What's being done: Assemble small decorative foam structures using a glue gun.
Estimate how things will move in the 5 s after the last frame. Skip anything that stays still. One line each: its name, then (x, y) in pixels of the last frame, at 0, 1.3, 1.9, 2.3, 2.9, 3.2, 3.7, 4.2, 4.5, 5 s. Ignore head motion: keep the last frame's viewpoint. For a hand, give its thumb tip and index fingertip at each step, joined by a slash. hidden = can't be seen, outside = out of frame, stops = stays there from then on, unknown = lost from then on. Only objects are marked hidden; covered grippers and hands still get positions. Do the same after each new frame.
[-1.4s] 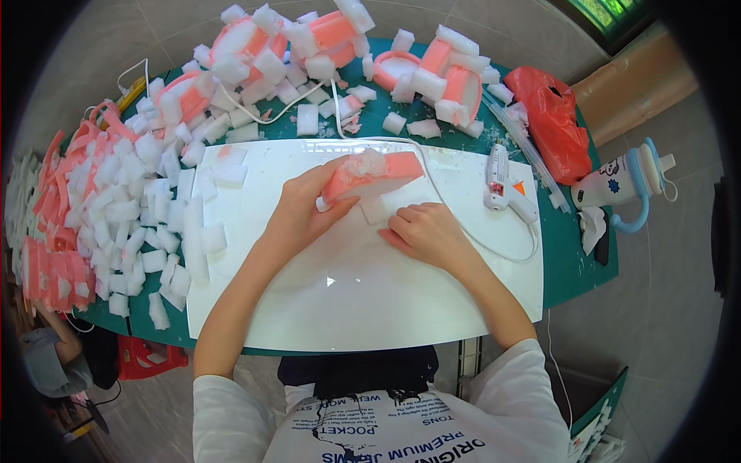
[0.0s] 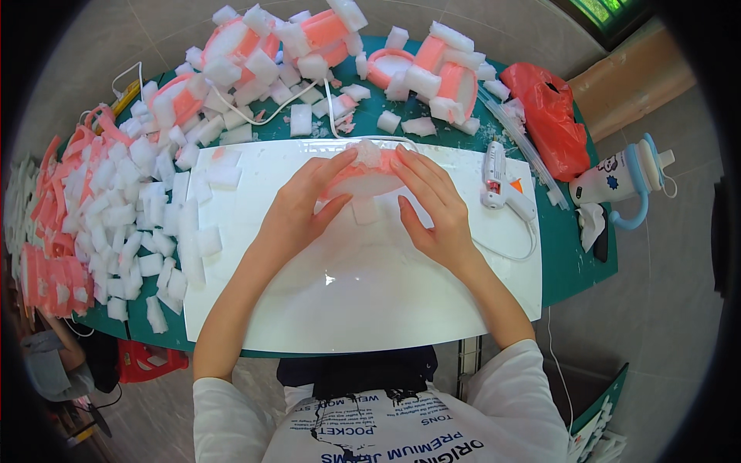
white hot glue gun: (498, 183) (498, 183) (498, 183) (498, 180) (519, 203) (454, 211) (456, 200) (461, 196) (465, 199) (467, 239)
left hand: (347, 202)/(349, 149) (343, 197)/(333, 151) (341, 200)/(338, 168) (347, 197)/(344, 161) (350, 195)/(345, 159) (350, 196)/(345, 160) (352, 197)/(342, 161) (352, 197)/(344, 162) (351, 195)/(343, 157) (351, 195)/(340, 155)
right hand: (407, 200)/(395, 164) (410, 200)/(398, 164) (467, 184)/(463, 149) (516, 212)/(512, 177) (495, 229)/(502, 203) (439, 247)/(436, 220) (443, 241)/(441, 234) (445, 241)/(451, 238) (445, 243)/(454, 241) (471, 254)/(474, 229)

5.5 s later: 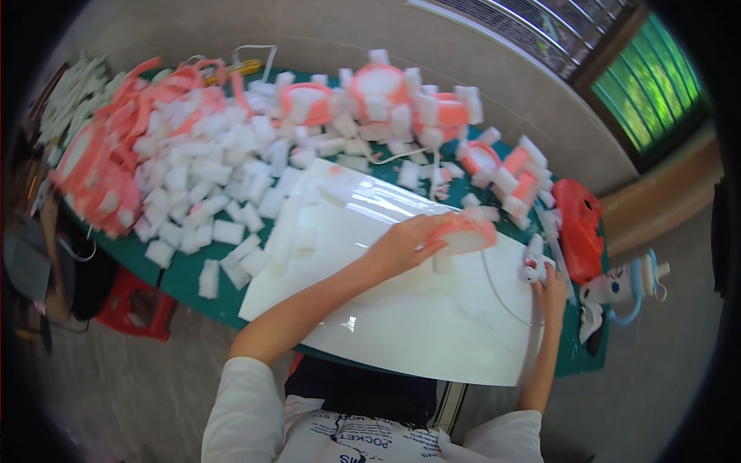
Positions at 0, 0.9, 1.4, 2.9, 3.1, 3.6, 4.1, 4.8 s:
white foam block: hidden hidden hidden (490, 230) (488, 232) (488, 243) (482, 250) (481, 254)
left hand: (441, 246)/(445, 218) (452, 249)/(462, 219) (455, 252)/(467, 224) (436, 249)/(444, 216) (435, 250)/(443, 217) (431, 255)/(446, 225) (428, 256)/(445, 228) (427, 257)/(441, 232)
right hand: (532, 283)/(544, 264) (232, 198)/(211, 187) (222, 184)/(206, 168) (485, 248)/(492, 218) (481, 249)/(489, 215) (479, 254)/(484, 223) (470, 268)/(478, 228) (469, 291)/(480, 231)

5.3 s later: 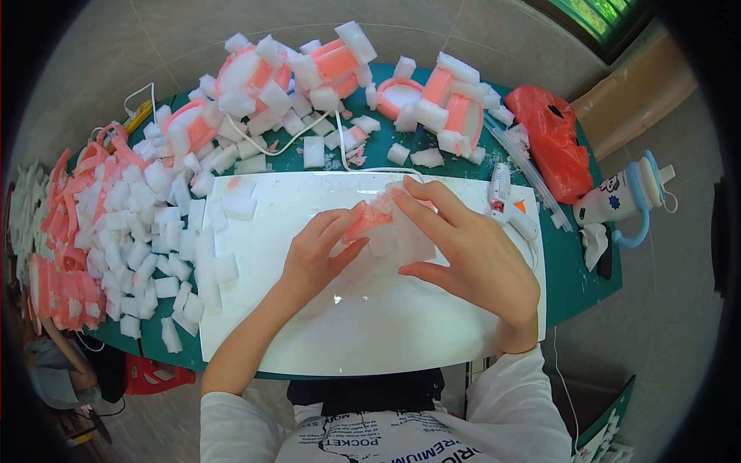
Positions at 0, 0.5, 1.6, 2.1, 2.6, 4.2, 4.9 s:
white foam block: (413, 229) (418, 227) (419, 227) (421, 224) (422, 225) hidden (428, 216)
left hand: (360, 243)/(364, 206) (364, 250)/(367, 205) (371, 267)/(376, 254) (385, 276)/(382, 247) (371, 264)/(381, 252) (369, 258)/(391, 238) (378, 265)/(393, 246)
right hand: (412, 270)/(398, 196) (419, 264)/(410, 196) (421, 268)/(410, 200) (424, 261)/(417, 196) (418, 270)/(410, 193) unknown

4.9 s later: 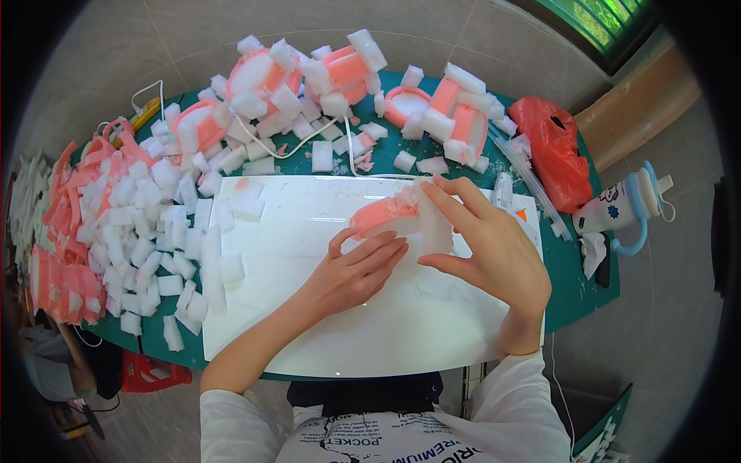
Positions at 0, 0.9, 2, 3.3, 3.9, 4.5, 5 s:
left hand: (382, 269)/(398, 251) (377, 278)/(385, 272) (305, 204)/(310, 217) (318, 198)/(308, 205) (307, 190)/(305, 179) (287, 183)/(297, 209) (303, 190)/(304, 180)

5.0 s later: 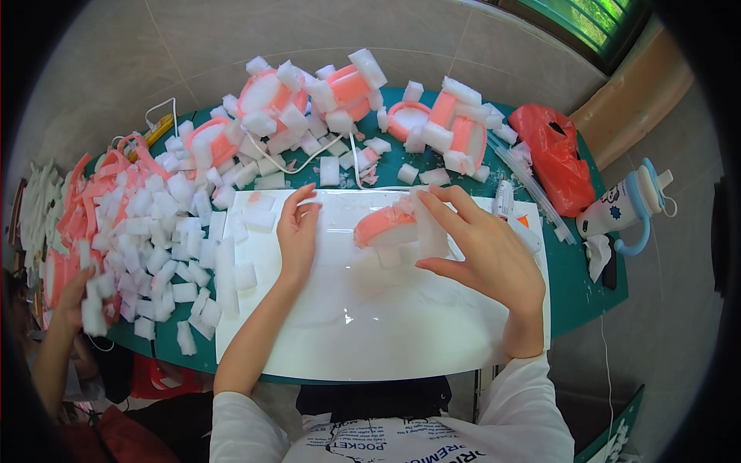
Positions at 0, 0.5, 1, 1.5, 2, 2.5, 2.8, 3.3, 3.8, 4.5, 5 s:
white foam block: (431, 228) (430, 228) (429, 227) (429, 227) (427, 225) (420, 211) (421, 218) (422, 224) (418, 221) (417, 217) (411, 218)
left hand: (311, 203)/(313, 193) (323, 209)/(300, 177) (367, 246)/(354, 200) (370, 248)/(368, 215) (370, 248)/(366, 216) stops

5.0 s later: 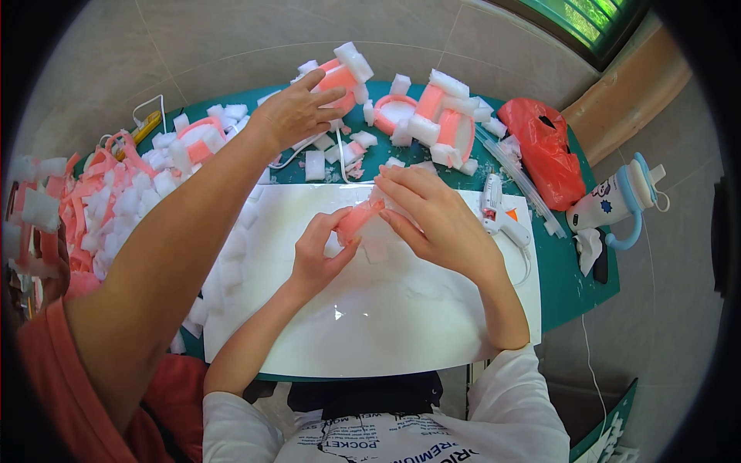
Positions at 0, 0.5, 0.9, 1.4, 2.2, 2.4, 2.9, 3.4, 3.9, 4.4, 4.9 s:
white foam block: (397, 212) (401, 202) (407, 216) (403, 213) (400, 213) (389, 225) (396, 225) stops
right hand: (387, 215)/(381, 184) (409, 207)/(398, 162) (406, 212)/(394, 184) (398, 216)/(388, 189) (395, 222)/(387, 181) (388, 236)/(376, 193) (391, 233)/(379, 192) (398, 230)/(388, 190) (395, 229)/(387, 191) (393, 236)/(383, 195) (398, 230)/(392, 191)

